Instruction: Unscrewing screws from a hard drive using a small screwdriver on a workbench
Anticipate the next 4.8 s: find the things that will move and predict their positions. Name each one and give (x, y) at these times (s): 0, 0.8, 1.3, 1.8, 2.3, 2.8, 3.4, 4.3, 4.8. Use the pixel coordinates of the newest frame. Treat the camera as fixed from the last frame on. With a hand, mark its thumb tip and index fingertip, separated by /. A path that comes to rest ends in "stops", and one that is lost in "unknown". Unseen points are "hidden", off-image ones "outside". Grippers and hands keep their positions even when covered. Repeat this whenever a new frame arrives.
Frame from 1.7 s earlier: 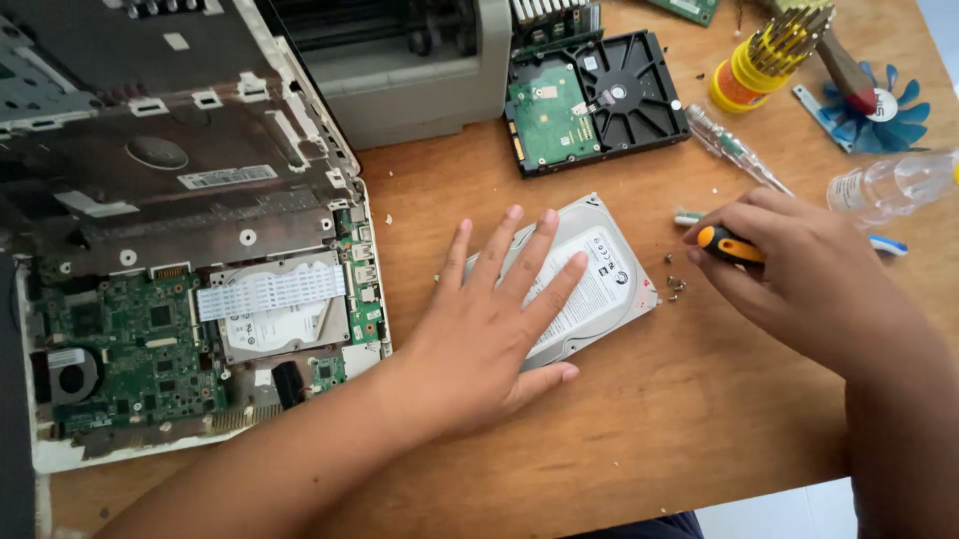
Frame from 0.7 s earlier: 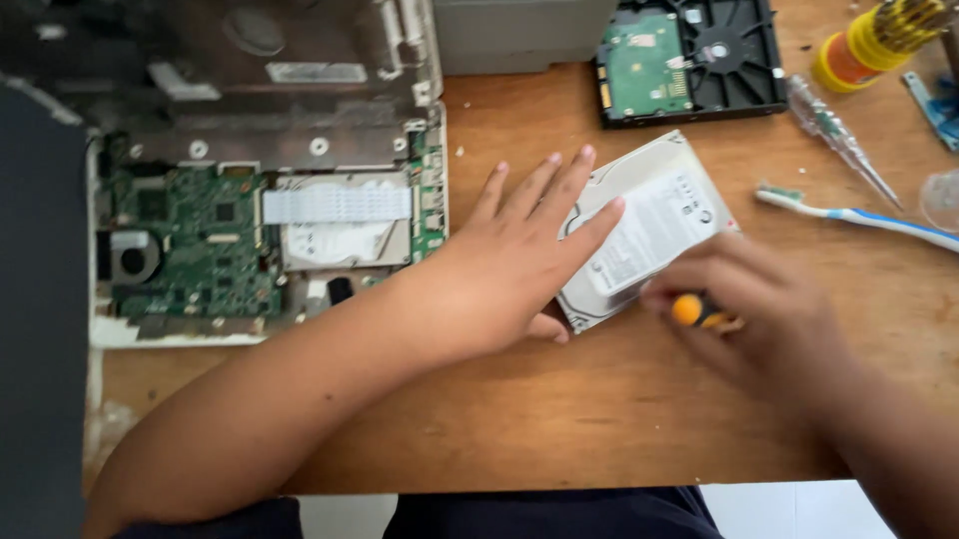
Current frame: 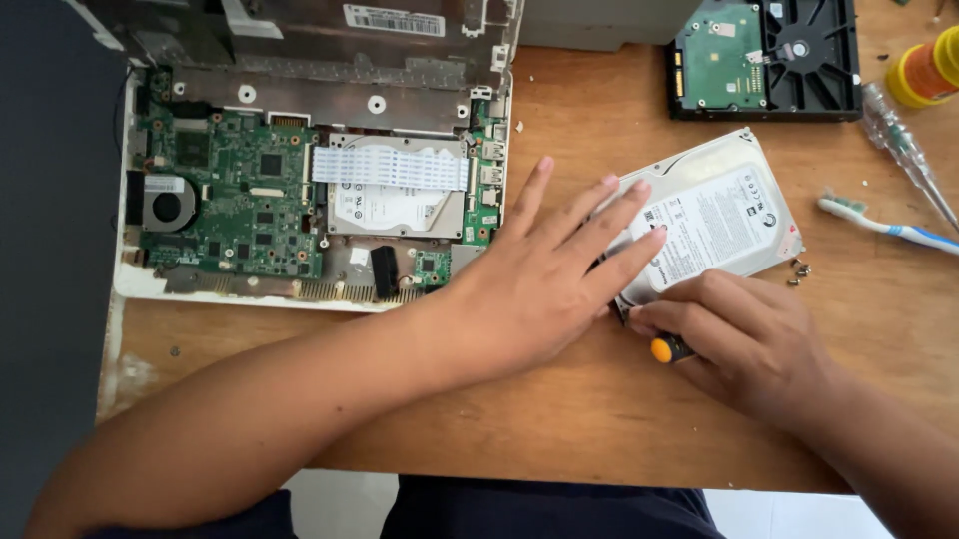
orange and black screwdriver: (674, 347) (740, 341) (750, 314) (736, 328) (734, 329) (731, 329) (729, 326) (716, 334) (726, 323)
left hand: (602, 292)/(659, 234) (595, 285)/(646, 226) (595, 283)/(643, 217) (597, 286)/(640, 220) (598, 285)/(642, 219) (598, 286)/(643, 220) (596, 282)/(643, 221) (622, 332)/(674, 213) (703, 339)/(746, 209)
right hand: (653, 329)/(642, 315) (679, 338)/(687, 304) (711, 330)/(741, 266) (693, 352)/(718, 283) (691, 355)/(715, 284) (690, 357)/(710, 285) (687, 351)/(709, 282) (669, 354)/(715, 288) (773, 348)/(751, 296)

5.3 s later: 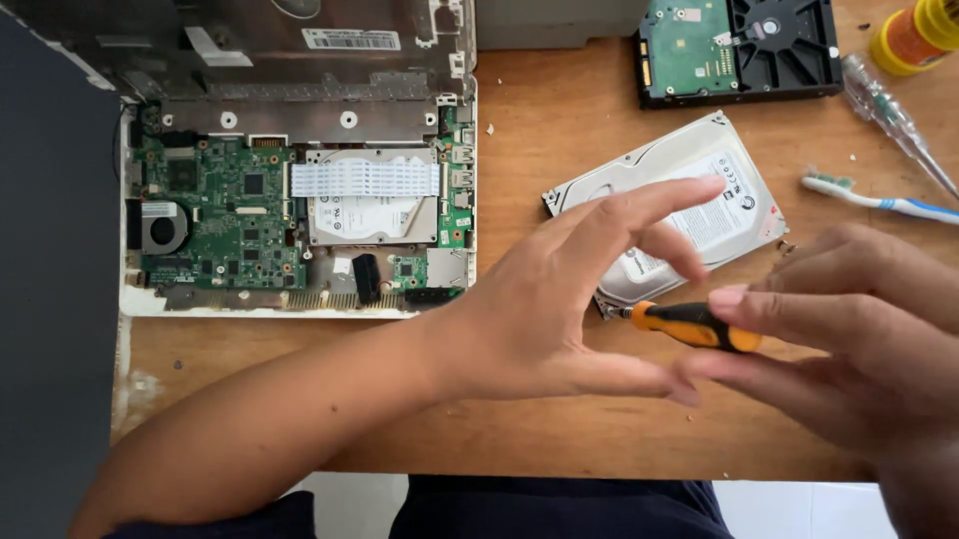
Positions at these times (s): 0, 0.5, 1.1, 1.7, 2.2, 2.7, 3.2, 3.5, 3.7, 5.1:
orange and black screwdriver: (689, 325) (687, 324) (678, 314) (681, 310) (682, 314) (684, 320) (735, 259) (909, 220) (869, 236) (897, 263)
left hand: (695, 401)/(709, 189) (686, 352)/(703, 220) (683, 373)/(651, 115) (671, 336)/(678, 151) (674, 343)/(701, 169) (666, 337)/(711, 210) (661, 324)/(674, 187) (604, 323)/(658, 255) (607, 306)/(658, 249) (610, 312)/(660, 256)
right hand: (680, 373)/(730, 300) (665, 362)/(709, 283) (691, 353)/(734, 288) (740, 342)/(709, 308) (719, 361)/(719, 302) (687, 362)/(691, 300) (754, 263)/(770, 220) (845, 220)/(840, 220) (809, 246)/(810, 244) (721, 266)/(739, 307)

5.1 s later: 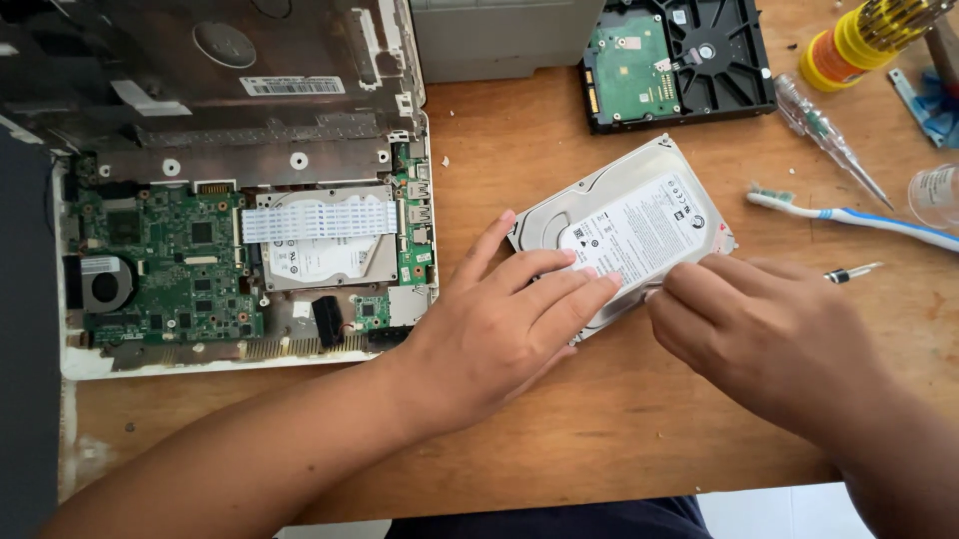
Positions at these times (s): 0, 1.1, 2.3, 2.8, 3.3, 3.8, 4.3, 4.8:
orange and black screwdriver: (829, 279) (777, 301) (705, 277) (696, 280) (698, 282) (791, 237) (753, 292) (745, 290)
small metal screw: hidden (654, 322) (649, 293) (649, 294) (649, 295) (650, 296) (654, 289) (659, 287)
right hand: (671, 286)/(691, 324) (752, 308)/(711, 307) (659, 293)/(676, 305) (663, 292)/(687, 306) (666, 295)/(682, 310) (769, 251)/(720, 188) (738, 295)/(774, 255) (730, 301)/(762, 263)

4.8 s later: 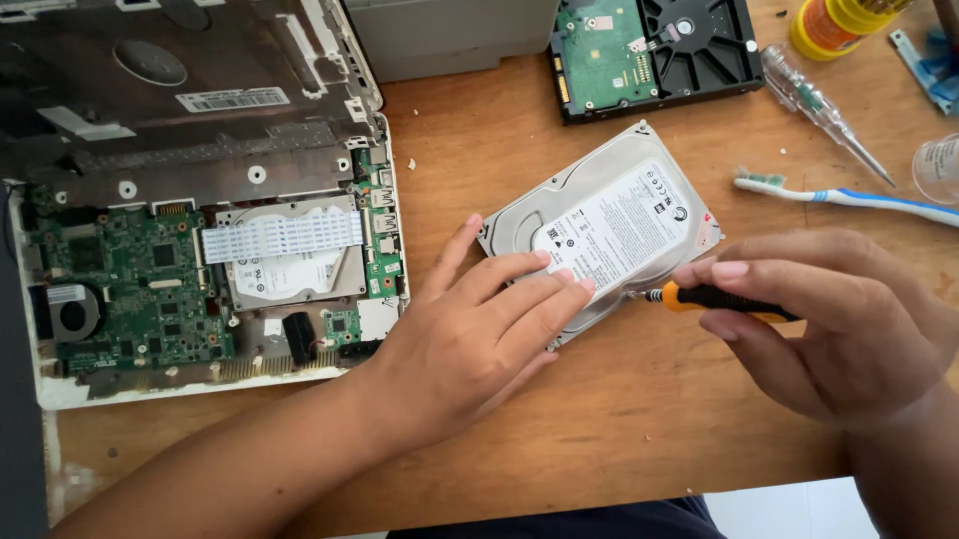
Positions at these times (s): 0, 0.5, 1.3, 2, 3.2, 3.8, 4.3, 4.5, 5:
orange and black screwdriver: (719, 298) (716, 297) (708, 302) (735, 303) (717, 305) (732, 305) (726, 311) (733, 302) (724, 319)
left hand: (547, 341)/(582, 290) (549, 340)/(583, 291) (639, 357)/(656, 268) (769, 354)/(794, 184) (746, 362)/(796, 107) (731, 343)/(814, 132) (722, 344)/(812, 158) (746, 344)/(822, 164) (758, 347)/(826, 173)
right hand: (704, 309)/(735, 270) (701, 301)/(728, 266) (682, 327)/(743, 269) (747, 332)/(802, 257) (764, 332)/(765, 288) (738, 354)/(791, 250) (783, 368)/(776, 301) (748, 325)/(775, 272) (742, 362)/(750, 282)

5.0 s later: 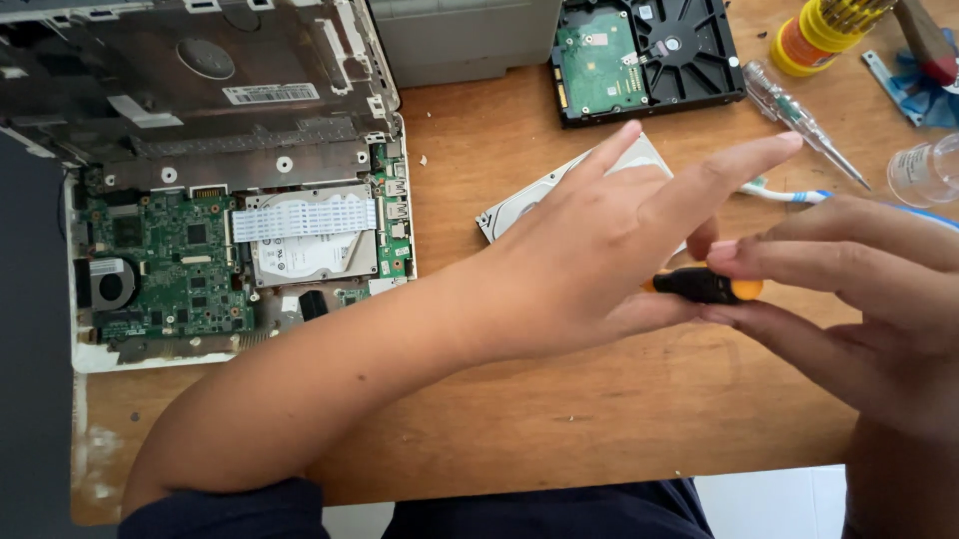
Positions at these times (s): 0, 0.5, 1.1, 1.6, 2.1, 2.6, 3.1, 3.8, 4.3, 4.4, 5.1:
silver hard drive with white label: (592, 223) (592, 223) (592, 223) (595, 227) (567, 250) (563, 262) (563, 254) stops
orange and black screwdriver: (701, 284) (701, 274) (707, 268) (943, 222) (789, 254) (774, 259) (752, 287) (842, 276) (733, 307) (733, 303) (798, 279)
small metal screw: hidden hidden hidden hidden (721, 254) (716, 260) (672, 285) stops
left hand: (734, 314)/(779, 146) (690, 307)/(783, 145) (713, 288)/(781, 131) (646, 328)/(656, 162) (572, 352)/(612, 188) (639, 354)/(595, 171) (608, 370)/(611, 188) (608, 371)/(609, 195) stops
right hand: (719, 325)/(722, 248) (718, 311)/(725, 235) (684, 274)/(758, 247) outside (743, 263)/(725, 258) (731, 264)/(728, 260) (698, 294)/(689, 292) (691, 296)/(685, 301) (683, 296)/(685, 290) stops

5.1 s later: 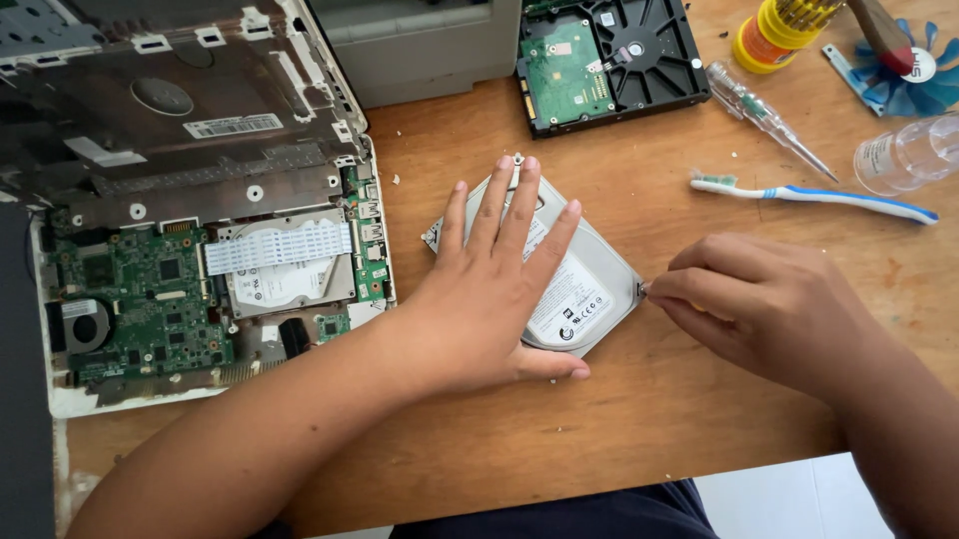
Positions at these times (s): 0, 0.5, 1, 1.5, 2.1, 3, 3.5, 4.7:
orange and black screwdriver: (762, 277) (813, 254) (829, 253) (765, 255) (731, 279) (712, 296) stops
right hand: (658, 299)/(659, 296) (670, 291)/(663, 297) (840, 261)/(868, 173) (726, 282)/(830, 169) (698, 293)/(761, 236) (681, 312)/(740, 265) (721, 314)/(747, 270) (720, 310)/(752, 265)

